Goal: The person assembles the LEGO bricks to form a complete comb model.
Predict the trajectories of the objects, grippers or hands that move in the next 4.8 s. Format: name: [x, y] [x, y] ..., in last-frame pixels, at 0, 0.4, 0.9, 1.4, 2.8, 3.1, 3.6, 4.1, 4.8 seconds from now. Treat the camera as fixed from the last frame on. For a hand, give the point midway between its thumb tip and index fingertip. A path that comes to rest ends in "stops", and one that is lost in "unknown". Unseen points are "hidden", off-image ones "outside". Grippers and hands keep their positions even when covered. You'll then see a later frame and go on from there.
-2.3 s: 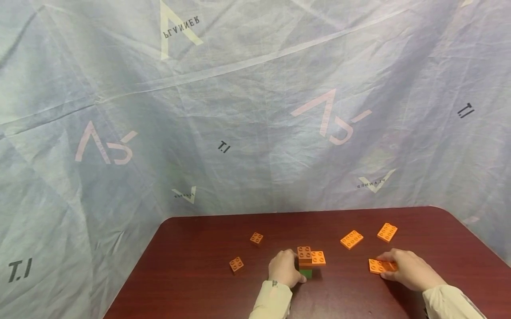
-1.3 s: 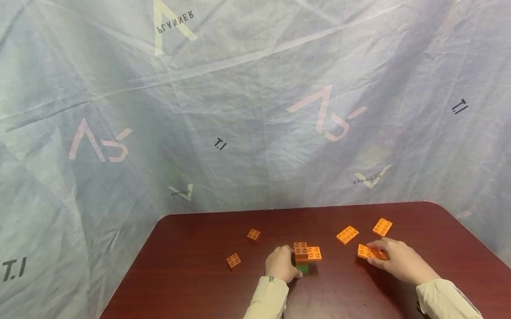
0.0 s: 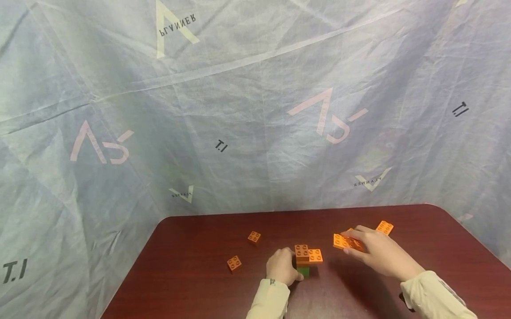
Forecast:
orange 2x4 LEGO plate: [347, 243] [339, 241] [333, 241] [325, 242] [308, 245] stops
right hand: [343, 245] [333, 244] [327, 244] [320, 242] [307, 246] stops

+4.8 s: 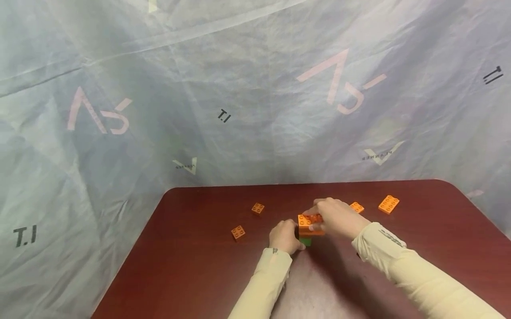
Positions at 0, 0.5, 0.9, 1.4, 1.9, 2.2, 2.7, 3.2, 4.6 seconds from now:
left hand: [302, 240] [302, 240] [302, 239] [302, 240] [302, 240] [302, 240] [302, 240] [293, 237] [239, 232]

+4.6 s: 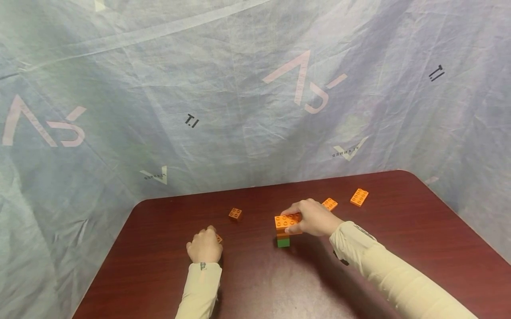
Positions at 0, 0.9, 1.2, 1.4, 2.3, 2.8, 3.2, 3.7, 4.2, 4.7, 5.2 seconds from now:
brown 2x2 LEGO brick: [217, 238] [225, 229] [237, 221] [242, 217] [271, 215] [277, 218] [281, 218] stops
left hand: [217, 240] [226, 229] [237, 220] [243, 216] [274, 214] [282, 216] [285, 218] stops

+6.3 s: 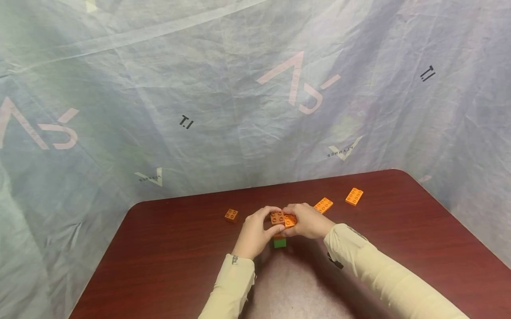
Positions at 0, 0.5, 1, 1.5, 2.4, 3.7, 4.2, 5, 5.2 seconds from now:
orange 2x4 LEGO plate: [323, 206] [323, 206] [323, 206] [321, 207] [324, 211] [306, 200] [289, 204] [280, 212] [280, 214]
right hand: [282, 228] [286, 227] [307, 219] [324, 209] [320, 213] [300, 199] [282, 204] [274, 214] [274, 216]

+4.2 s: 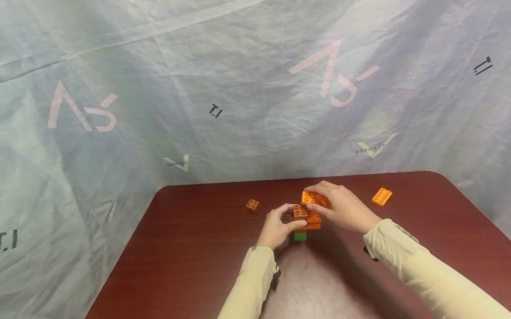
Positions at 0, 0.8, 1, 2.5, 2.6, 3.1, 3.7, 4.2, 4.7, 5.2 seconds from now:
orange 2x4 LEGO plate: [316, 199] [307, 208] stops
brown 2x2 LEGO brick: [252, 205] [252, 205] [252, 205] [252, 205] [252, 205] [252, 205] [252, 205] [254, 206] [255, 207] [259, 212]
left hand: [305, 215] [305, 216] [305, 216] [305, 217] [305, 217] [303, 220] [274, 206] [259, 205] [261, 210] [260, 214]
right hand: [306, 200] [298, 209] [298, 211] [299, 214] stops

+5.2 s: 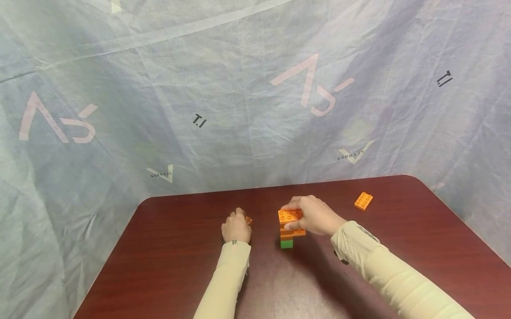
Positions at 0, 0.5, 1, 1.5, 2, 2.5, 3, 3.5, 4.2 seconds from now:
brown 2x2 LEGO brick: [246, 220] [249, 213] [256, 204] [265, 201] [278, 203] [285, 212] stops
left hand: [247, 222] [251, 213] [259, 203] [268, 200] [281, 203] [287, 211] [289, 211] stops

